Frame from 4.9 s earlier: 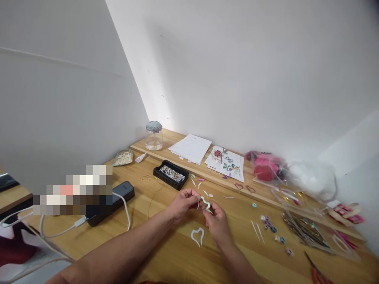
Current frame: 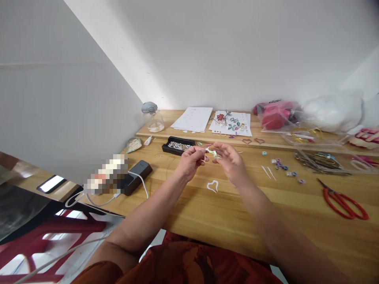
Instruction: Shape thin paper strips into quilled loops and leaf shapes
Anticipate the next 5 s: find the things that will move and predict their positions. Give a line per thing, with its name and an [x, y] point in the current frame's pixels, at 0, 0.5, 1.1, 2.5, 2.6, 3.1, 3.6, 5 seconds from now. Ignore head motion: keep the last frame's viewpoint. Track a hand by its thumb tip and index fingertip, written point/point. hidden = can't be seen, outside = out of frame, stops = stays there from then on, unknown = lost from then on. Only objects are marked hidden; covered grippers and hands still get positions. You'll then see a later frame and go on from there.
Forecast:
pale green and white curved strip on thin wire: [212, 152] [209, 156] [206, 156] [210, 159] stops
right hand: [214, 158]/[214, 146] [208, 164]/[208, 163] [205, 167]/[205, 170] [207, 166]/[209, 169] [206, 167]/[208, 170] [205, 166]/[206, 171] [204, 168]/[204, 172] [207, 165]/[209, 167]

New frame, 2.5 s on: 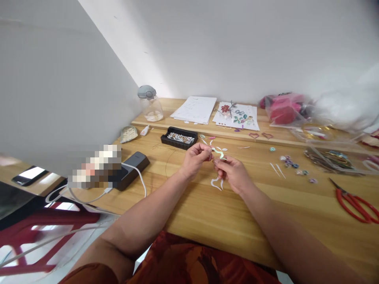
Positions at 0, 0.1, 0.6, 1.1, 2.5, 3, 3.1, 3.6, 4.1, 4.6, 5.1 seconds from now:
pale green and white curved strip on thin wire: [219, 153] [216, 150] [215, 152] [215, 152] [215, 153] [224, 160] [224, 159] [218, 150] [218, 155] [224, 158] [218, 151]
left hand: [214, 149]/[210, 153] [212, 147]/[208, 151] [210, 148]/[206, 150] [210, 149]/[207, 150] [212, 150]/[207, 152] [220, 156]/[215, 159] [219, 155]/[215, 158] [212, 148]/[209, 152] [214, 151]/[210, 154] [219, 154]/[215, 157] [212, 148]/[209, 153]
right hand: [214, 161]/[216, 164] [212, 162]/[214, 166] [211, 161]/[212, 167] [210, 163]/[210, 168] [215, 160]/[217, 163] [225, 151]/[227, 154] [224, 152]/[227, 154] [211, 162]/[212, 166] [223, 156]/[224, 158] [225, 151]/[227, 153] [211, 162]/[214, 165]

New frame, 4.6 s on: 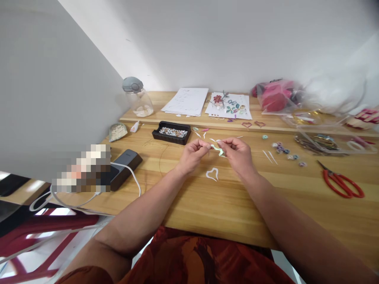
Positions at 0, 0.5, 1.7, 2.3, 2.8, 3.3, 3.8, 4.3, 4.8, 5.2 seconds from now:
pale green and white curved strip on thin wire: [218, 149] [211, 143] [219, 149] [210, 142] [210, 147] [219, 151] [217, 147] [209, 145] [219, 152] [219, 150]
left hand: [212, 145]/[208, 149] [204, 140]/[202, 145] [212, 146]/[209, 149] [204, 140]/[201, 144] [208, 145]/[205, 147] [214, 146]/[210, 150] [210, 143]/[208, 147] [203, 141]/[200, 144] [214, 147]/[209, 150] [211, 146]/[208, 150]
right hand: [218, 142]/[220, 144] [205, 154]/[208, 157] [215, 146]/[217, 148] [205, 154]/[207, 156] [210, 152]/[210, 155] [218, 143]/[220, 145] [210, 153]/[211, 153] [203, 156]/[204, 158] [220, 141]/[221, 142] [214, 148]/[217, 148]

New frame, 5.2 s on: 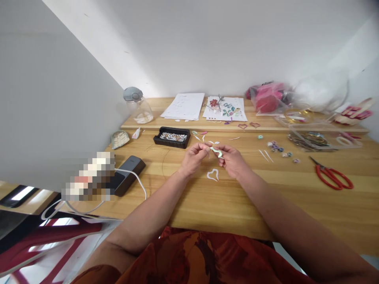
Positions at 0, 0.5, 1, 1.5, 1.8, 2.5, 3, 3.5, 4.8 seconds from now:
pale green and white curved strip on thin wire: [217, 151] [210, 147] [212, 149] [218, 153] [218, 152] [210, 150] [218, 153] [214, 149] [217, 153]
left hand: [210, 148]/[208, 152] [203, 143]/[201, 147] [207, 147]/[205, 150] [212, 150]/[210, 152] [211, 148]/[209, 153] [205, 146]/[203, 149] [212, 150]/[208, 153] [208, 146]/[205, 150] [212, 149]/[208, 152]
right hand: [213, 150]/[215, 150] [205, 156]/[207, 157] [212, 149]/[213, 151] [216, 145]/[218, 146] [211, 154]/[212, 153] [210, 152]/[212, 154] [216, 146]/[218, 147] [208, 155]/[210, 155] [216, 145]/[218, 147]

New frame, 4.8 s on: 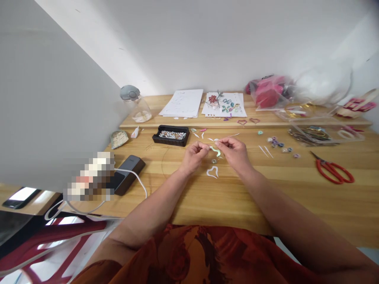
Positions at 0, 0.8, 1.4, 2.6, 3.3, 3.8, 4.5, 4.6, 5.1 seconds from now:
pale green and white curved strip on thin wire: [216, 151] [208, 143] [212, 149] [209, 144] [213, 149] [216, 151] [213, 146] [210, 144] [207, 146]
left hand: [211, 146]/[207, 150] [201, 141]/[199, 145] [208, 146]/[205, 148] [203, 141]/[200, 145] [209, 145]/[205, 149] [212, 146]/[208, 150] [206, 143]/[204, 147] [203, 141]/[201, 145] [203, 143]/[201, 146]
right hand: [215, 142]/[217, 144] [204, 153]/[207, 155] [214, 144]/[215, 146] [205, 154]/[208, 156] [216, 144]/[216, 145] [216, 143]/[217, 143] [207, 153]/[210, 154] [206, 153]/[209, 155] [210, 150]/[211, 151]

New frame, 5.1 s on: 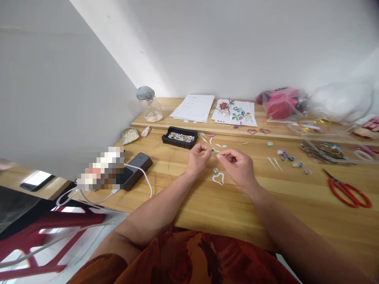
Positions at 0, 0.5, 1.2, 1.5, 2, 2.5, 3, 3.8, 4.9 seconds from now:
pale green and white curved strip on thin wire: [216, 151] [226, 158] [216, 148] [215, 150] [225, 159] [223, 154] [214, 149] [227, 161] [218, 154]
left hand: [212, 148]/[210, 151] [222, 154]/[218, 157] [209, 145]/[207, 149] [209, 147]/[207, 150] [221, 156]/[218, 158] [218, 151]/[214, 154] [207, 146]/[205, 149] [223, 156]/[219, 159] [213, 150]/[211, 153]
right hand: [219, 156]/[219, 157] [225, 149]/[225, 150] [212, 160]/[215, 162] [215, 159]/[216, 162] [227, 149]/[226, 150] [219, 155]/[223, 157] [212, 160]/[215, 164] [226, 149]/[227, 151] [224, 153]/[224, 154]

